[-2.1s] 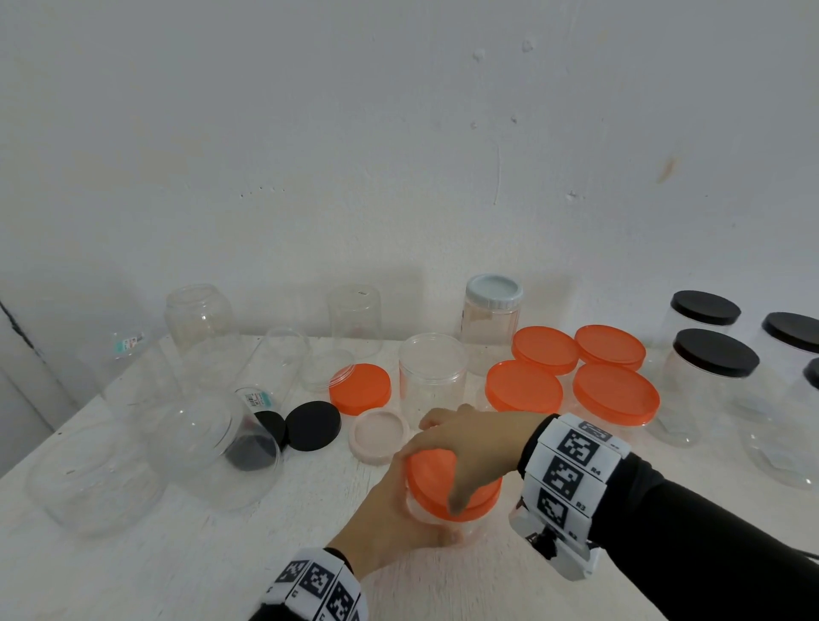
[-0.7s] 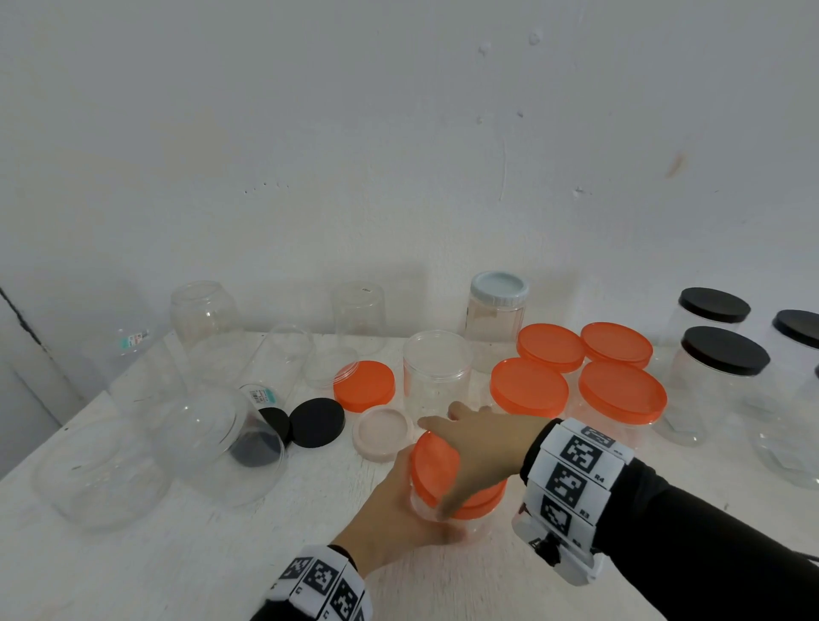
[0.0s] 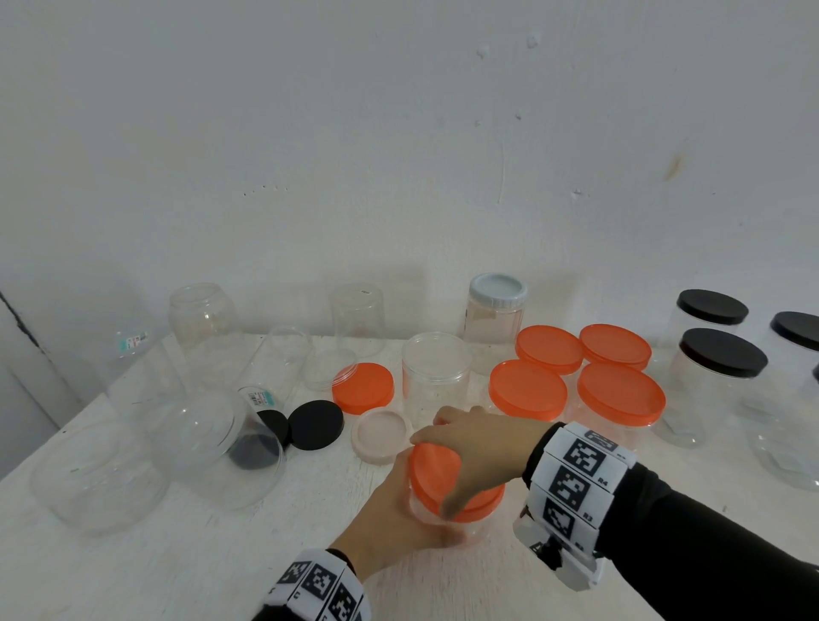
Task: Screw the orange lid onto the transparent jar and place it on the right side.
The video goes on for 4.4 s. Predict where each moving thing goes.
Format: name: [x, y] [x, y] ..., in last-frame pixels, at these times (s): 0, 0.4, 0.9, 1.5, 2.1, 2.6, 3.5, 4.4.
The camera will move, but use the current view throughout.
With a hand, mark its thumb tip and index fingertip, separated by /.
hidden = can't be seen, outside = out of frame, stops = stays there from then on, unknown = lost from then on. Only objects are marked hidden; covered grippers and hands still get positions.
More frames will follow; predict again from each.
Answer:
small orange lid: [456, 481] [455, 482] [454, 482] [452, 473] [455, 469] [432, 427] [430, 349] [432, 354]
short transparent jar: [452, 517] [451, 517] [451, 517] [448, 514] [452, 518] [432, 469] [431, 386] [430, 387]
large transparent jar: [218, 447] [218, 447] [218, 447] [218, 447] [218, 447] [223, 452] [221, 438] [235, 438]
clear lid: hidden hidden hidden [574, 476] [574, 476] hidden hidden [551, 470]
transparent jar with clear top: [435, 376] [435, 376] [435, 376] [435, 376] [435, 376] [432, 361] [428, 316] [435, 317]
left hand: [475, 537]/[430, 441] [471, 540]/[428, 435] [476, 535]/[430, 439] [480, 531]/[434, 434] [356, 433]/[359, 391] [253, 424]/[236, 386] [260, 430]/[228, 378] [261, 448]/[207, 378]
right hand: [437, 517]/[408, 437] [450, 524]/[398, 451] [421, 509]/[405, 436] [417, 499]/[418, 424] [420, 511]/[419, 424] [405, 462]/[410, 386] [401, 366]/[417, 334] [515, 509]/[511, 446]

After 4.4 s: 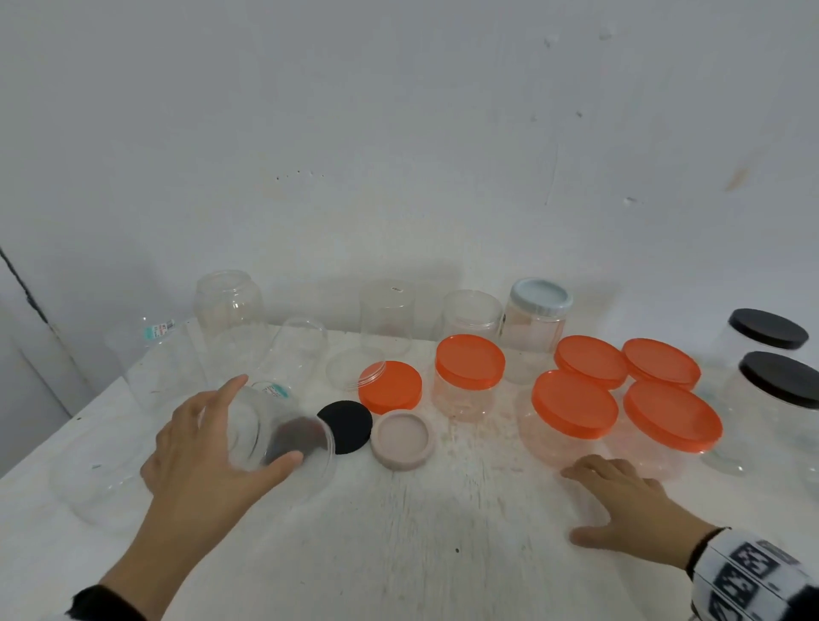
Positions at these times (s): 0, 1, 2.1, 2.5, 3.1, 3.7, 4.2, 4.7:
large transparent jar: [275, 446] [488, 480] [510, 535] [517, 533] [509, 534] stops
clear lid: [612, 499] [653, 508] [563, 478] [542, 502] [534, 506] stops
left hand: [299, 455]/[243, 376] [489, 484]/[450, 476] [523, 591]/[488, 467] [541, 570]/[499, 452] [531, 567]/[492, 457] stops
right hand: [561, 534]/[553, 463] [611, 548]/[595, 436] [534, 516]/[514, 396] [518, 539]/[479, 419] [530, 542]/[466, 436] [504, 538]/[462, 438] stops

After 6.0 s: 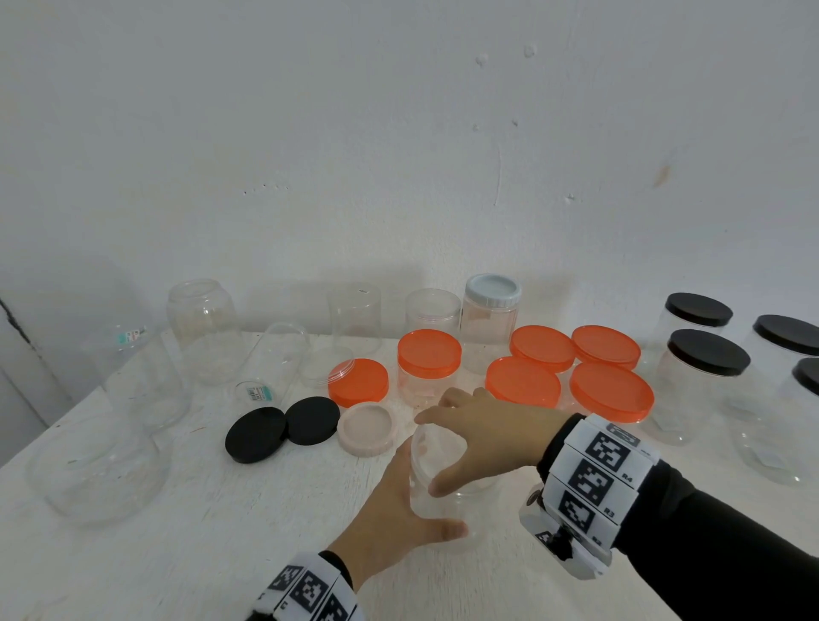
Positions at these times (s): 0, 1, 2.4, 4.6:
large transparent jar: [452, 497] [451, 494] [452, 496] [457, 401]
clear lid: [454, 457] [454, 456] [458, 446] [462, 377]
wide transparent jar: [97, 470] [97, 470] [97, 470] [267, 446]
left hand: [476, 528]/[437, 429] [481, 528]/[436, 424] [140, 437]/[97, 393] [257, 498]/[254, 443]
right hand: [427, 491]/[410, 414] [418, 487]/[419, 411] [434, 487]/[434, 405] [354, 398]/[366, 358]

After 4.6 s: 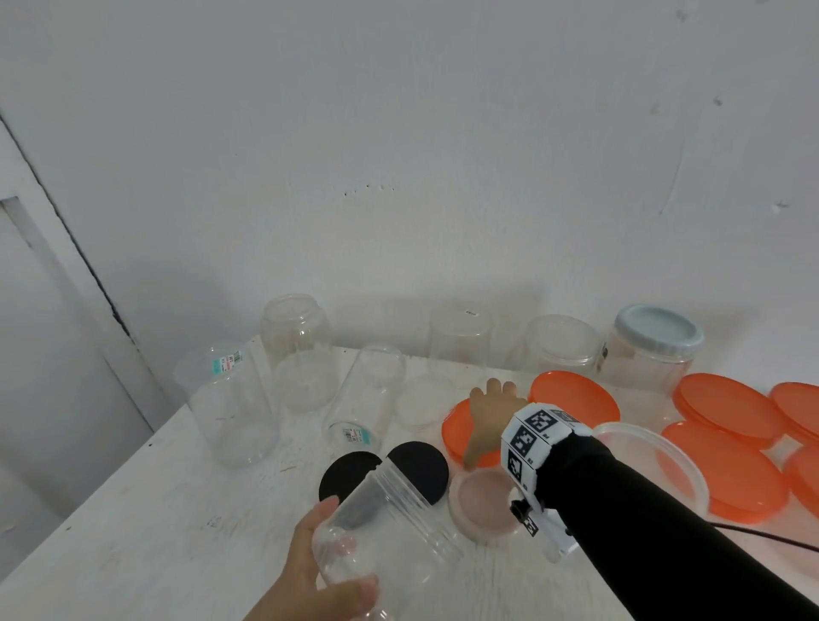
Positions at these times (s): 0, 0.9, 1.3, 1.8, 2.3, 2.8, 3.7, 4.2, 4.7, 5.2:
wide transparent jar: [384, 538] [551, 617] outside outside outside stops
orange lid with tape: [473, 433] [572, 545] [572, 594] [564, 601] stops
left hand: [372, 613]/[355, 507] outside/[507, 563] outside/[535, 555] outside/[502, 535] outside/[516, 554] outside/[505, 541] outside/[510, 548] outside/[518, 553] stops
right hand: [470, 455]/[479, 401] [564, 611]/[518, 458] outside/[504, 504] outside/[500, 518] outside/[486, 530] outside/[483, 537] outside/[490, 522] outside/[499, 512] outside/[502, 515] outside/[495, 519]

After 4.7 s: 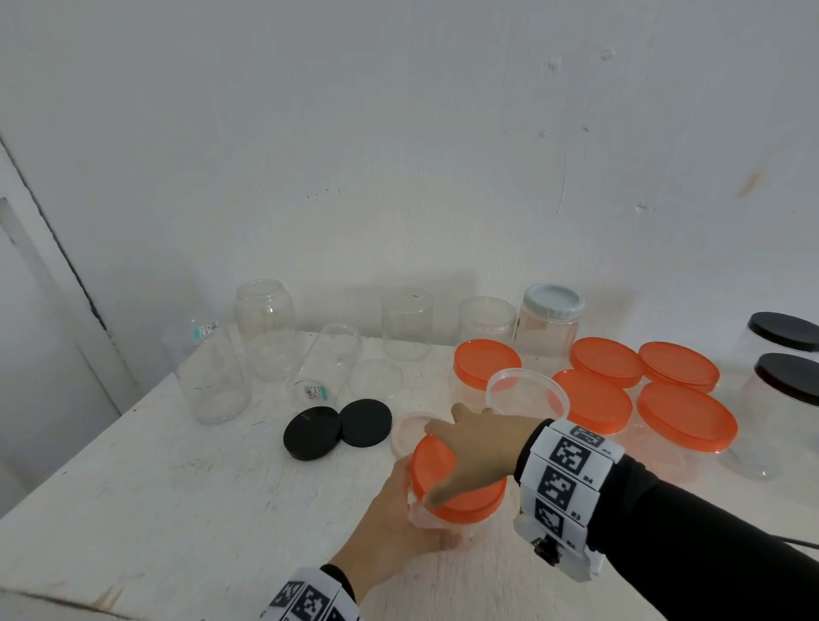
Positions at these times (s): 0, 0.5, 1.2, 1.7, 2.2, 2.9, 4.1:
left hand: [467, 535]/[431, 456] [467, 537]/[431, 457] [473, 539]/[430, 455] [474, 536]/[426, 456] [472, 535]/[432, 459] [471, 536]/[433, 462] [342, 387]/[304, 358]
right hand: [427, 510]/[423, 434] [427, 519]/[417, 437] [455, 532]/[406, 440] [451, 525]/[409, 438] [431, 517]/[421, 435] [418, 492]/[434, 423] [420, 500]/[434, 421]

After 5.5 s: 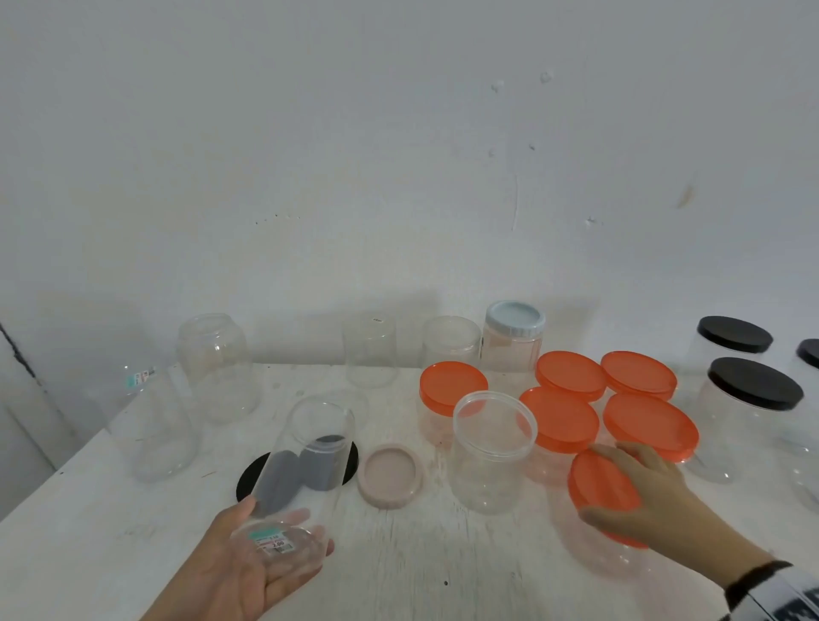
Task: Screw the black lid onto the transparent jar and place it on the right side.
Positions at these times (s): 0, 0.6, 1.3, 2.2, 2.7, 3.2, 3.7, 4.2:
tall transparent jar with label: [301, 484] [254, 488] [233, 508] [350, 483] [394, 519] [394, 535] [390, 533] [387, 533]
black lid: [329, 462] [329, 462] [327, 460] [397, 378] [401, 424] [390, 462] stops
left hand: [258, 491]/[309, 519] [216, 501]/[279, 519] [206, 508]/[254, 530] [383, 542]/[337, 468] [425, 516]/[381, 440] [428, 512]/[379, 446] [427, 512]/[377, 448] [428, 514]/[384, 446]
right hand: [575, 509]/[586, 440] [367, 480]/[359, 440] [312, 487]/[324, 432] [371, 396]/[392, 341] [383, 459]/[374, 374] [398, 497]/[349, 419] [405, 495]/[341, 434] [405, 498]/[341, 443]

